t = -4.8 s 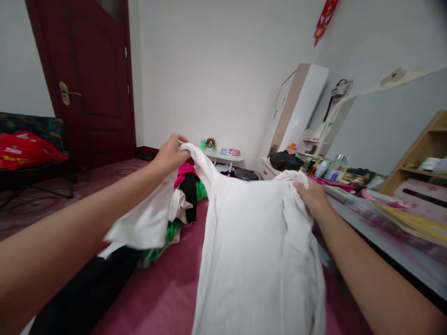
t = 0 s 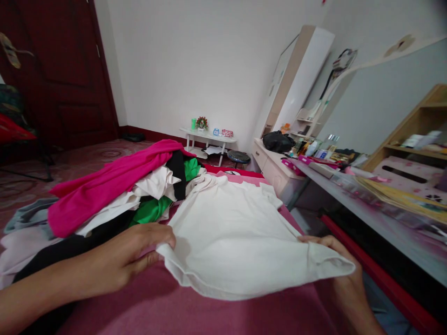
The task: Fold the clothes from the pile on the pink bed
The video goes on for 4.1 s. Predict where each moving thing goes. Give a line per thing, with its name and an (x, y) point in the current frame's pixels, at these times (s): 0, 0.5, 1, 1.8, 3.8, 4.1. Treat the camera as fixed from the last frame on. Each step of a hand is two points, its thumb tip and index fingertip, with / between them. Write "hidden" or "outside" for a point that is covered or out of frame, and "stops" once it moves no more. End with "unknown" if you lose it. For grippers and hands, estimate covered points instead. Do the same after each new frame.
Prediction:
white long-sleeved shirt: (234, 233) (230, 251) (234, 244) (227, 243) stops
right hand: (318, 247)/(320, 255) (296, 272)/(287, 256) (268, 204)/(271, 204) (252, 199)/(252, 196) (258, 193)/(260, 193) (262, 193)/(262, 190)

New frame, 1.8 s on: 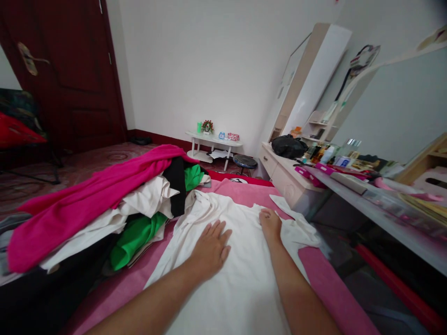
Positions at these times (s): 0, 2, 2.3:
left hand: (228, 247)/(232, 233) (205, 193)/(205, 190) (204, 192)/(206, 189)
right hand: (262, 213)/(261, 210) (269, 207)/(271, 207) (273, 206)/(274, 202)

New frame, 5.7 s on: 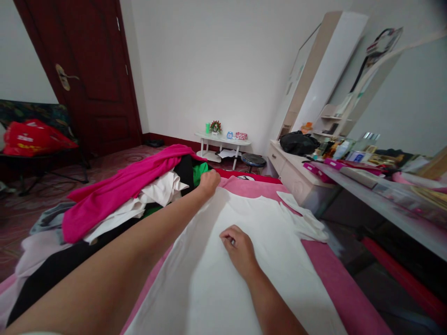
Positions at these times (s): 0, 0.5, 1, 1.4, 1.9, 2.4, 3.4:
white long-sleeved shirt: hidden (233, 272) (231, 277) (226, 276) (232, 277) (251, 269) (252, 255)
right hand: (227, 239)/(220, 240) (242, 229)/(243, 219) (215, 215)/(213, 206) (256, 196)/(256, 193) (246, 205)/(241, 202) (252, 215)/(250, 211) (252, 199)/(253, 202)

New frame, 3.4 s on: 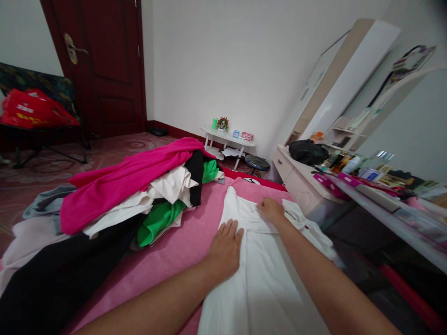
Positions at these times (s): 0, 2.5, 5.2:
white long-sleeved shirt: (257, 265) (263, 279) (259, 274)
left hand: (236, 249)/(243, 230) (242, 242)/(246, 229) (237, 214)/(236, 204)

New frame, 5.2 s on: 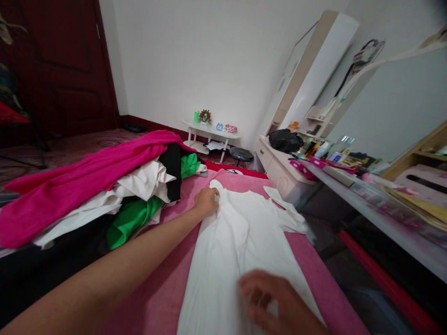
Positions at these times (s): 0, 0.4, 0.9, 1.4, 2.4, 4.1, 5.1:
white long-sleeved shirt: (241, 256) (243, 252) (235, 237) (231, 238) (226, 252) (232, 243) (231, 271)
left hand: (219, 204)/(218, 194) (231, 206)/(226, 190) (224, 175)/(231, 164) (198, 228)/(212, 221) outside (216, 197)/(213, 190) (220, 210)/(220, 192)

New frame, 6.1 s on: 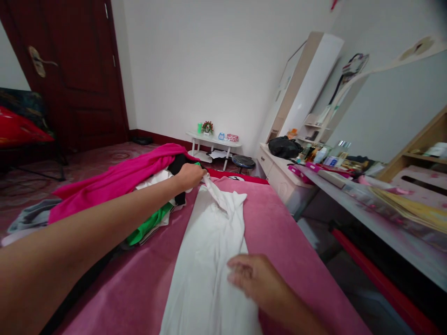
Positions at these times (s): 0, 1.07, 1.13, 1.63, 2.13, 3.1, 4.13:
white long-sleeved shirt: (213, 256) (214, 254) (214, 255) (213, 260) (215, 256) (215, 255) (213, 276)
left hand: (201, 176)/(203, 177) (175, 210)/(176, 222) (170, 208)/(170, 218) (126, 203)/(133, 197) (219, 250)/(225, 251) (217, 216)/(218, 212) (215, 218)/(218, 213)
right hand: (231, 278)/(225, 272) (224, 207)/(222, 201) (222, 210)/(221, 203) (221, 212)/(221, 204) (234, 204)/(228, 203) (235, 202)/(236, 200) (234, 246)/(218, 244)

